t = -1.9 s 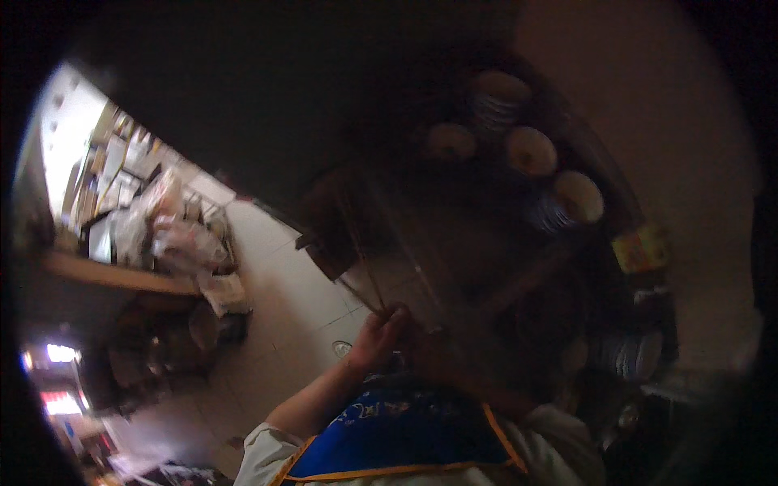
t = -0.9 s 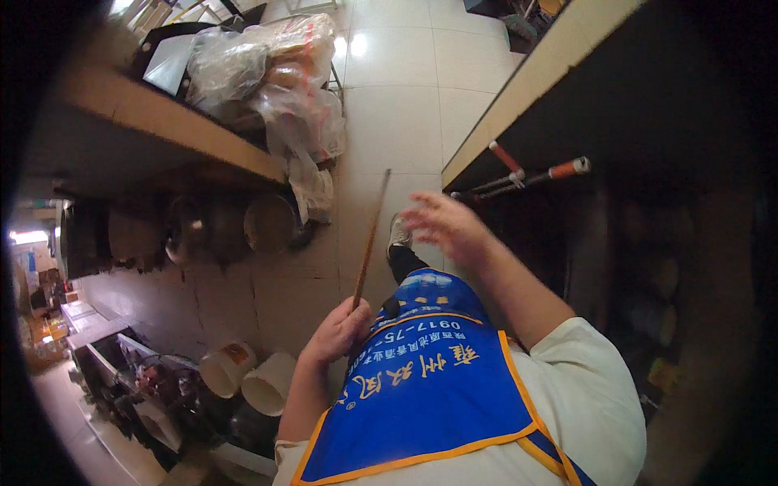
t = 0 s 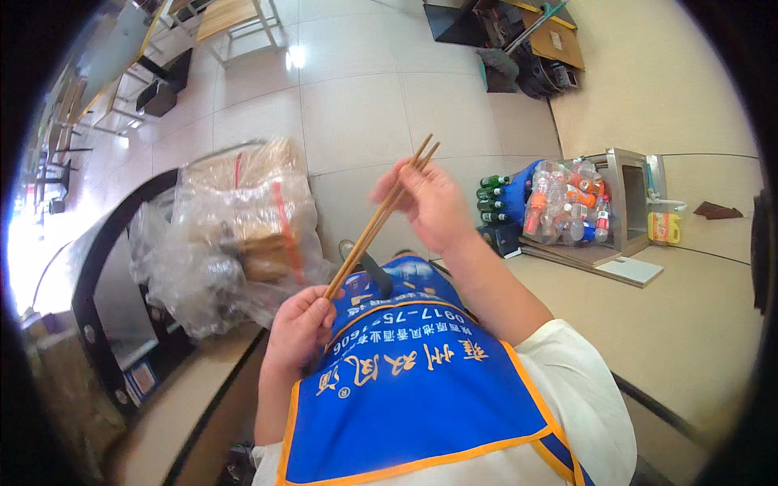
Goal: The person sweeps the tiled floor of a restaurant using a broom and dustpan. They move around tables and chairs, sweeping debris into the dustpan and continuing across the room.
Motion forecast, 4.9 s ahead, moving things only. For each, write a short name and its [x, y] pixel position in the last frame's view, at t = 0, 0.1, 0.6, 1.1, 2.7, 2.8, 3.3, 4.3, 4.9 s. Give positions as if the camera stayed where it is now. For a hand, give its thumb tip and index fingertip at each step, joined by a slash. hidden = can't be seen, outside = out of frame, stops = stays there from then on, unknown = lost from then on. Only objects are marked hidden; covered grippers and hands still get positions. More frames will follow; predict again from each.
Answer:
long wooden chopsticks: [382, 219] [385, 170] outside outside [35, 196] [35, 197] hidden hidden hidden
left hand: [327, 300]/[340, 296] [314, 256]/[331, 253] [336, 28]/[350, 34] [210, 7]/[223, 8] [35, 181]/[37, 180] [34, 185]/[36, 184] unknown
right hand: [406, 166]/[395, 167] [440, 108]/[425, 108] outside outside [43, 161]/[47, 158] [44, 161]/[48, 159] unknown

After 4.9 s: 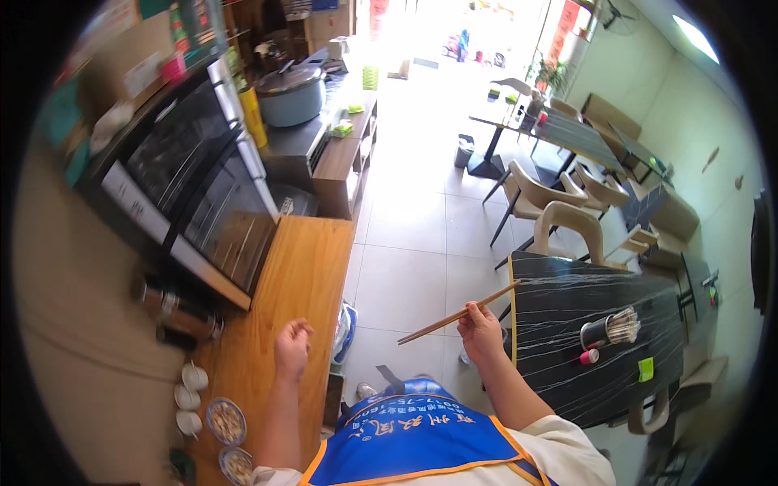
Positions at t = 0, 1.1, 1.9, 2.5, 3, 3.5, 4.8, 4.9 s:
long wooden chopsticks: [458, 315] [387, 195] [235, 268] hidden hidden hidden hidden hidden
black-framed glass sterilizer cabinet door: [229, 225] [222, 244] [282, 315] [245, 271] [220, 269] [238, 238] hidden hidden
left hand: [305, 331]/[310, 324] [272, 167]/[262, 165] [363, 257]/[350, 268] [311, 191]/[307, 191] [265, 169]/[260, 169] [384, 363]/[381, 364] [450, 477]/[449, 474] [447, 478]/[446, 475]
right hand: [476, 306]/[472, 308] [388, 187]/[389, 189] [245, 262]/[246, 266] [346, 225]/[344, 225] [407, 247]/[404, 247] [391, 268]/[395, 266] outside outside

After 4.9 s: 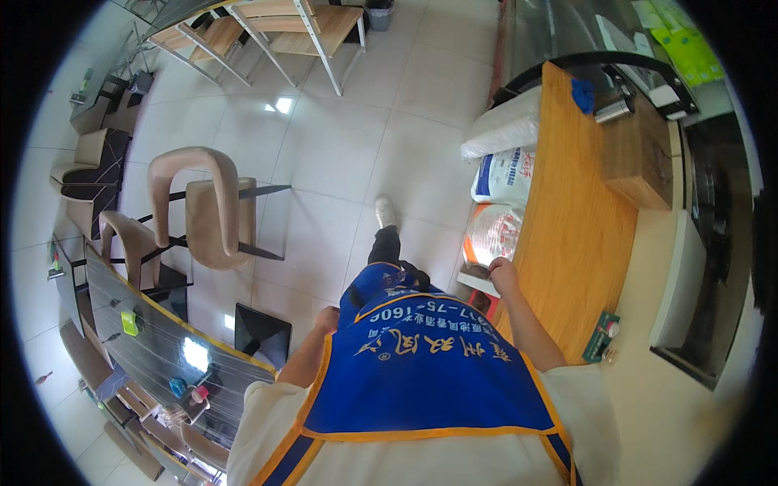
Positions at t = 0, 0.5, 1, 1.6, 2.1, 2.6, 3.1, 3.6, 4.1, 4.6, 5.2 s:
left hand: [338, 316]/[338, 314] [327, 159]/[329, 161] [377, 86]/[374, 92] outside/[399, 2] outside outside outside outside outside outside outside
right hand: [496, 273]/[490, 272] [505, 176]/[499, 176] [525, 100]/[523, 103] [512, 15]/[512, 19] [517, 1]/[519, 5] outside outside outside outside outside outside

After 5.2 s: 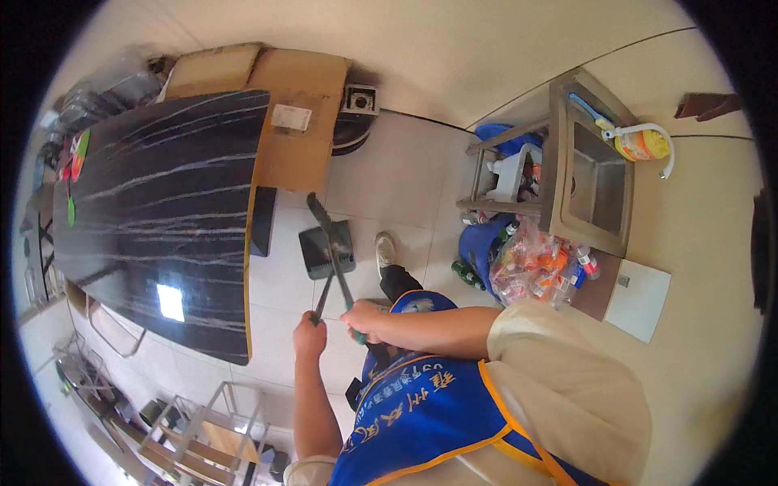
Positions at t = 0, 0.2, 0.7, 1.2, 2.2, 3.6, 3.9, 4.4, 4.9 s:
broom with green head and grip: [337, 265] [368, 254] [431, 182] [430, 163] [329, 377] [335, 381] [335, 415] [257, 314] [290, 329]
long-handled dark green dustpan: [326, 253] [343, 270] [342, 269] [345, 285] [349, 398] [349, 398] [356, 410] [350, 407] [352, 401]
left hand: [321, 323]/[314, 317] [319, 349]/[315, 346] [351, 363]/[344, 357] [367, 384]/[361, 381] [392, 465]/[392, 463] [401, 473]/[401, 470] [401, 477]/[400, 475] [380, 476]/[381, 475] [368, 474]/[369, 471]
right hand: [341, 319]/[346, 321] [378, 315]/[385, 317] [437, 227]/[438, 231] [434, 208]/[439, 211] [349, 412]/[353, 413] [359, 426]/[359, 427] [347, 444]/[350, 444] [278, 366]/[280, 361] [318, 385]/[317, 384]

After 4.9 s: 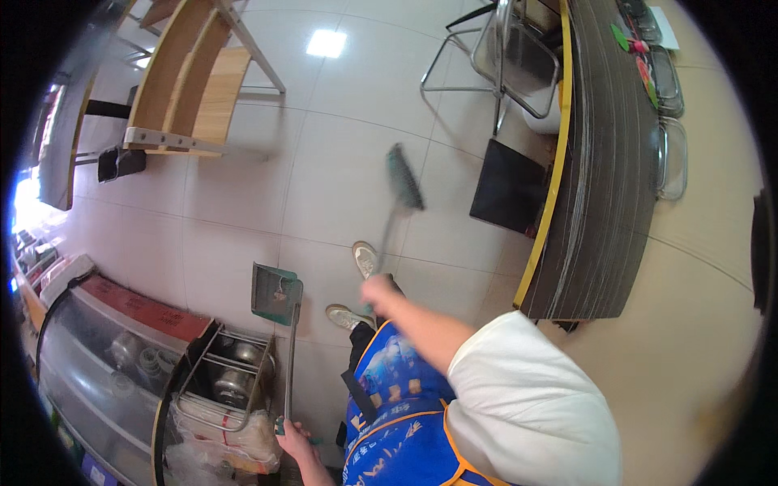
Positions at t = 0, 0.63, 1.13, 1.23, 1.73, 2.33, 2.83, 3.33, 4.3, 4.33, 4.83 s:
broom with green head and grip: [389, 227] [347, 200] [264, 270] [226, 289] [196, 257] [223, 311] [307, 308] [177, 288] [414, 375] [417, 377] [329, 349]
long-handled dark green dustpan: [277, 296] [250, 306] [265, 348] [266, 354] [250, 348] [308, 359] [388, 357] [386, 325] [434, 338] [433, 338] [418, 333]
left hand: [286, 421]/[286, 417] [303, 428]/[298, 423] [334, 437]/[331, 434] [337, 438]/[334, 435] [336, 422]/[335, 420] [415, 370]/[416, 365] [480, 338]/[485, 329] [477, 314]/[480, 302] [487, 295]/[488, 290] [488, 296]/[489, 291] [485, 306]/[488, 297]
right hand: [364, 300]/[364, 298] [368, 271]/[374, 272] [275, 310]/[274, 311] [240, 321]/[239, 322] [229, 287]/[231, 287] [258, 290]/[258, 288] [308, 283]/[302, 283] [173, 266]/[170, 265] [392, 358]/[387, 351] [396, 361]/[393, 355] [284, 327]/[283, 321]

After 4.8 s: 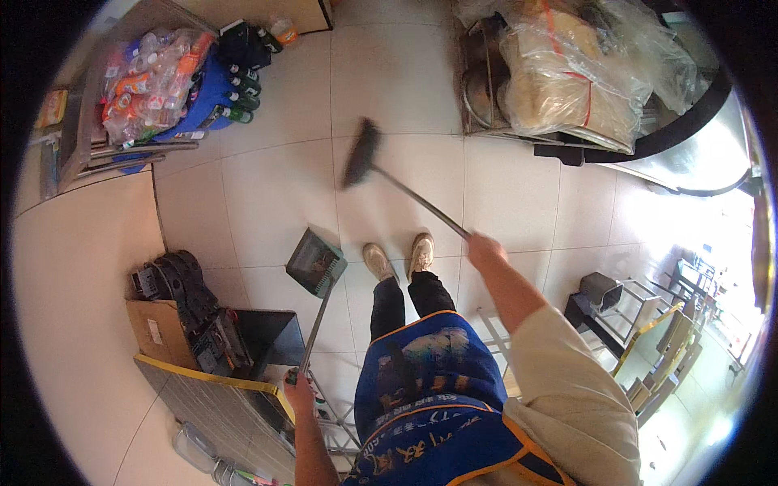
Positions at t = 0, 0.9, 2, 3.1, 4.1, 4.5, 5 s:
broom with green head and grip: [411, 194] [349, 155] [427, 25] [439, 201] [590, 235] [609, 242] [525, 250]
long-handled dark green dustpan: [316, 264] [280, 220] [291, 196] [294, 227] [409, 234] [453, 238] [431, 258]
left hand: [300, 373]/[297, 370] [259, 326]/[260, 327] [263, 298]/[260, 303] [257, 325]/[259, 326] [356, 350]/[343, 344] [384, 345]/[381, 344] [369, 358]/[355, 350]
right hand: [472, 247]/[472, 246] [419, 209]/[427, 208] [449, 77]/[453, 80] [461, 277]/[467, 283] [604, 277]/[601, 278] [588, 291]/[590, 296] [516, 282]/[523, 288]

